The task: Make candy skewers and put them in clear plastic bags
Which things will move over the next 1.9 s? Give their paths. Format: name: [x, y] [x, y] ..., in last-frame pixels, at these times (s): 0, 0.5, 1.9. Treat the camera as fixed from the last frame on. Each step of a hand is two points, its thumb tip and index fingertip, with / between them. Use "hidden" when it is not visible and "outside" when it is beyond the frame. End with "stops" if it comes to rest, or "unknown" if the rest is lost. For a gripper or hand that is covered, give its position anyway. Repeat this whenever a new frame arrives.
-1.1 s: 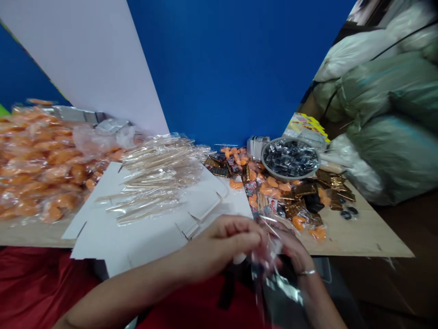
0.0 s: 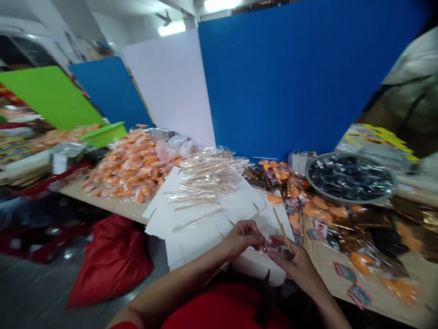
wooden skewers: [282, 228] [253, 218] hidden
clear plastic bag: [267, 241] [238, 234] [231, 222]
left hand: [265, 238]/[256, 237] [208, 227]/[204, 230] [216, 190]/[214, 187]
right hand: [269, 252]/[268, 244] [251, 237]/[254, 246] [243, 229]/[246, 237]

